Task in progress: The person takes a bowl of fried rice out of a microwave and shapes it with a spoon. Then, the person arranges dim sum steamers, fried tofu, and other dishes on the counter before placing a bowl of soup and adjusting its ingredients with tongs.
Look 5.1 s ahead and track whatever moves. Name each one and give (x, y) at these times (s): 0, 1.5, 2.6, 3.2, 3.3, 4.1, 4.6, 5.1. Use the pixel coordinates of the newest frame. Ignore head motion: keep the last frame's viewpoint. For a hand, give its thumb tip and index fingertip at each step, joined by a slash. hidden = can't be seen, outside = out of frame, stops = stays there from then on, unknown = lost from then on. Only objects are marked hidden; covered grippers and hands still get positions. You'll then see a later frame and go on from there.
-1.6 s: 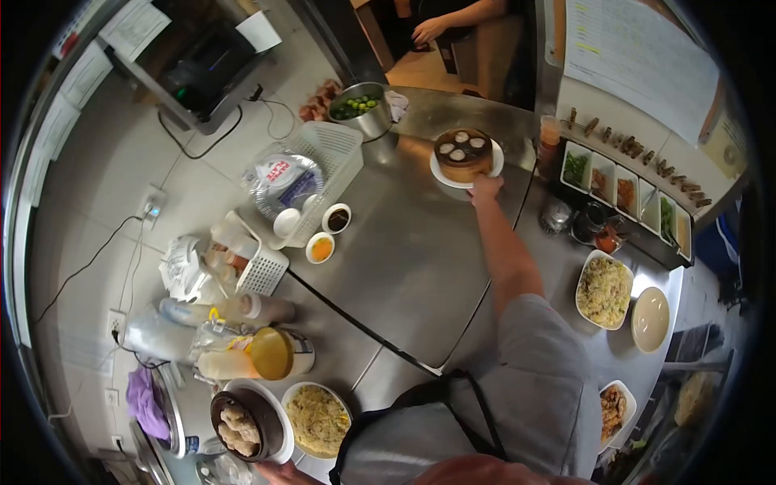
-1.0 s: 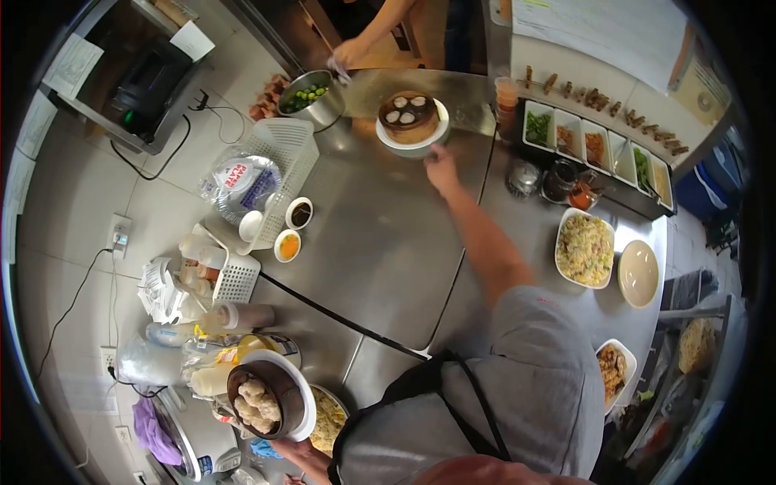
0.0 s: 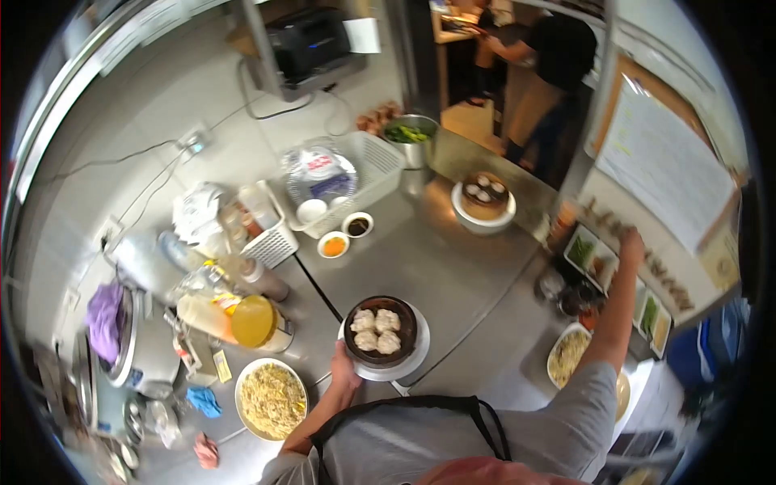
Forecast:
white paper order ticket: hidden hidden (254, 173) (226, 347) (236, 349) (379, 383) (237, 362) (152, 322)
left hand: (339, 341)/(355, 336) (347, 327)/(357, 346) (234, 186)/(229, 171) (207, 334)/(201, 322) (217, 337)/(213, 324) (370, 376)/(365, 372) (239, 384)/(232, 371) (144, 327)/(141, 319)
right hand: (624, 230)/(628, 231) (521, 211)/(518, 217) (474, 242)/(473, 238) (592, 200)/(594, 195) (594, 196)/(597, 190) (438, 290)/(442, 289) (450, 288)/(454, 283) (465, 302)/(464, 298)

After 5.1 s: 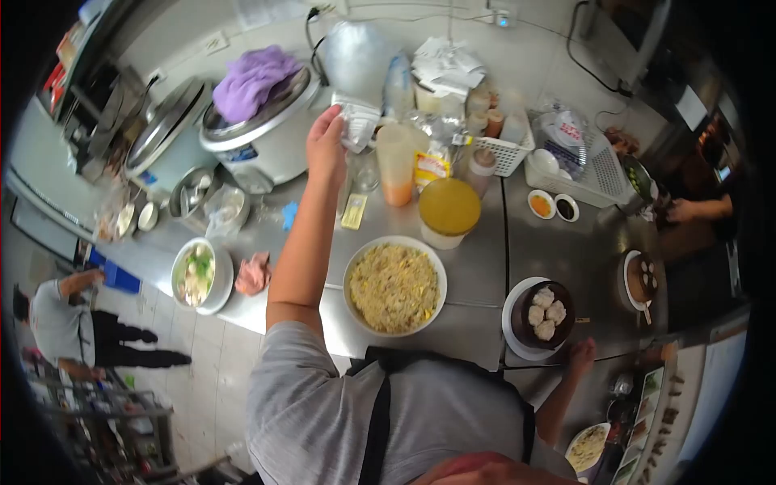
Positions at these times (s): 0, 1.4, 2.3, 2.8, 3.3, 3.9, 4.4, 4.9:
dark steamer of four large dumplings on a white plate: (542, 315) (542, 315) (542, 315) (542, 315) (542, 315) (573, 285) (580, 272) (581, 272)
wooden clothespin: (582, 320) (582, 320) (582, 320) (582, 320) (582, 320) (604, 300) (608, 291) (609, 292)
white paper order ticket: (356, 121) (458, 62) hidden hidden hidden hidden hidden hidden
white paper order ticket: hidden hidden hidden (707, 142) (589, 383) (589, 373) (588, 327) (558, 366)
left hand: (342, 119)/(341, 108) (441, 36)/(434, 38) (625, 18)/(613, 15) (688, 142)/(687, 142) (553, 384)/(546, 384) (542, 308)/(545, 315) (555, 291)/(552, 296) (558, 276)/(549, 266)
right hand: (587, 341)/(587, 338) (571, 340)/(571, 339) (573, 338)/(573, 336) (607, 343)/(612, 338) (589, 389)/(597, 385) (591, 380)/(601, 375) (594, 324)/(601, 294) (566, 367)/(557, 355)

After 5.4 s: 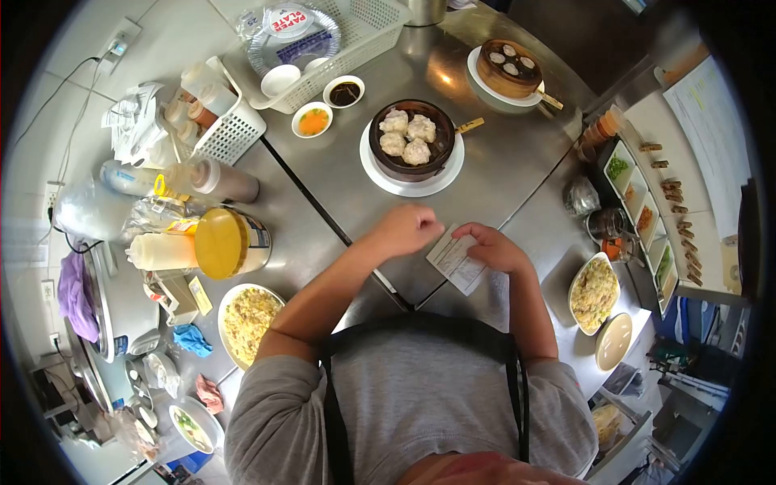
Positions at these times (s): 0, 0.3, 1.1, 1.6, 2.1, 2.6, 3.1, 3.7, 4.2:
white paper order ticket: (458, 258) (450, 233) (438, 222) (441, 226) (447, 229) hidden hidden hidden hidden
left hand: (436, 225)/(427, 224) (423, 229)/(414, 208) (425, 243)/(426, 218) (424, 242)/(424, 217) (427, 241)/(422, 223) unknown
right hand: (473, 255)/(455, 239) (463, 232)/(462, 207) (458, 232)/(450, 227) (488, 228)/(484, 225) (469, 243)/(463, 237) (501, 206)/(503, 206) (501, 206)/(504, 206) (541, 275)/(526, 272) (580, 348)/(577, 337)

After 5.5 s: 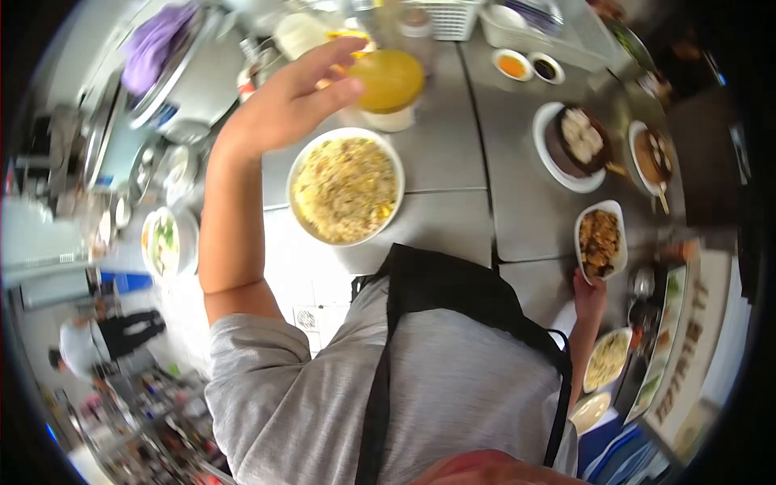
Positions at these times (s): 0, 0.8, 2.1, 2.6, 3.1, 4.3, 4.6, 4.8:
white square dish of braised meat: (600, 241) (606, 227) stops
large round bowl of fried rice: (346, 187) (419, 198) (535, 201) stops
white plate of fried tofu: hidden (148, 247) (148, 247) (148, 247) (148, 243) (497, 284) (540, 316) (542, 318)
pink cloth: (214, 220) (214, 220) (214, 220) (214, 220) (214, 216) (558, 320) (601, 306) (595, 276)
left hand: (357, 83)/(362, 45) (359, 194)/(366, 196) (360, 275)/(397, 286) (155, 278)/(163, 278) (153, 256)/(157, 254) (453, 268)/(466, 229) (519, 292)/(543, 265) (527, 293)/(549, 267)
right hand: (595, 277)/(594, 264) (604, 282)/(596, 271) (442, 306)/(420, 298) (300, 256)/(306, 248) (204, 240)/(199, 228) (558, 317)/(561, 310) (599, 313)/(599, 304) (581, 292)/(581, 287)

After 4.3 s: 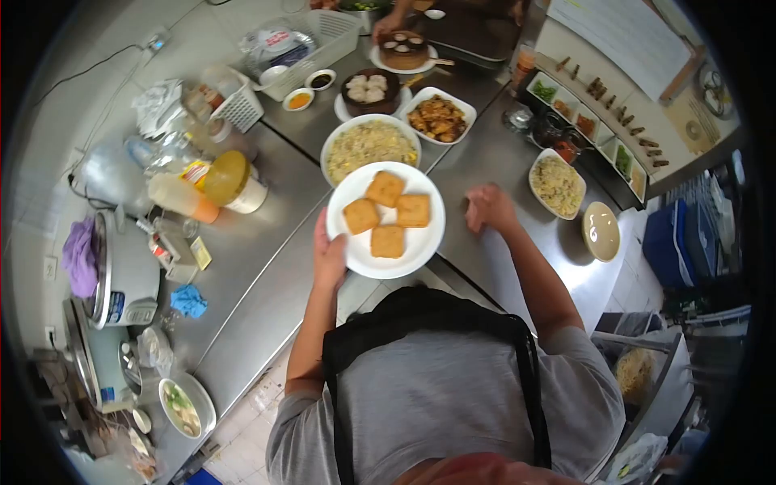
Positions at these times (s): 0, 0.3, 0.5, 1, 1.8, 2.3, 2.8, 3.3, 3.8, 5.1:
white plate of fried tofu: (386, 219) (448, 214) (456, 216) (457, 219) (453, 200) (428, 31) stops
pink cloth: (480, 204) (481, 154) (455, 147) (471, 150) (500, 232) (472, 243) (485, 194) (468, 170) (495, 210) (495, 210)
left hand: (344, 237)/(330, 208) (411, 211)/(408, 180) (420, 207)/(417, 178) (421, 209)/(416, 183) (430, 204)/(416, 181) (452, 216)/(454, 211) (385, 210)/(389, 212) (327, 229)/(328, 227) (291, 319)/(300, 323) unknown
right hand: (472, 200)/(470, 195) (477, 157)/(474, 154) (454, 164)/(451, 162) (475, 163)/(473, 162) (499, 214)/(499, 217) (475, 223)/(473, 232) (491, 172)/(492, 174) (460, 165)/(464, 163) (482, 148)/(490, 151) (408, 184)/(415, 168)

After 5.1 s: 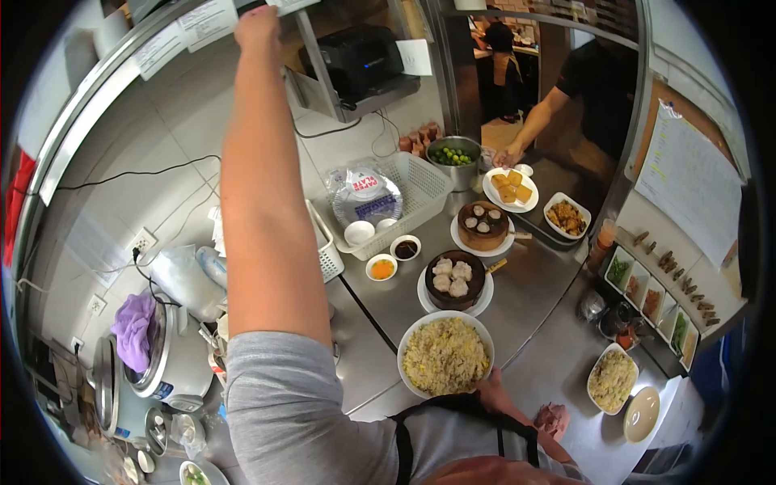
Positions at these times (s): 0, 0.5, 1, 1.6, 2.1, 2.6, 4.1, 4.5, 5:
white paper order ticket: (291, 5) (316, 68) (379, 208) (437, 348) (454, 347) (456, 348) (455, 348) (453, 354) (445, 340)
large round bowl of fried rice: (446, 355) (489, 349) (523, 317) (575, 191) stops
pink cloth: (552, 421) (552, 421) (552, 421) (552, 421) (552, 421) (552, 421) (552, 421) (552, 421) (568, 484)
left hand: (267, 9)/(267, 10) (297, 81)/(295, 78) (369, 227)/(369, 223) (435, 353)/(436, 351) (446, 366)/(445, 348) (447, 369)/(447, 352) (447, 370)/(445, 355) (446, 363)/(437, 345) (438, 349)/(424, 336)
right hand: (474, 382)/(484, 364) (516, 369)/(521, 358) (541, 344)/(547, 338) (448, 375)/(464, 348) (470, 356)/(475, 334) (481, 349)/(477, 348) (474, 360)/(472, 359) (549, 388)/(555, 380) (565, 477)/(573, 474)

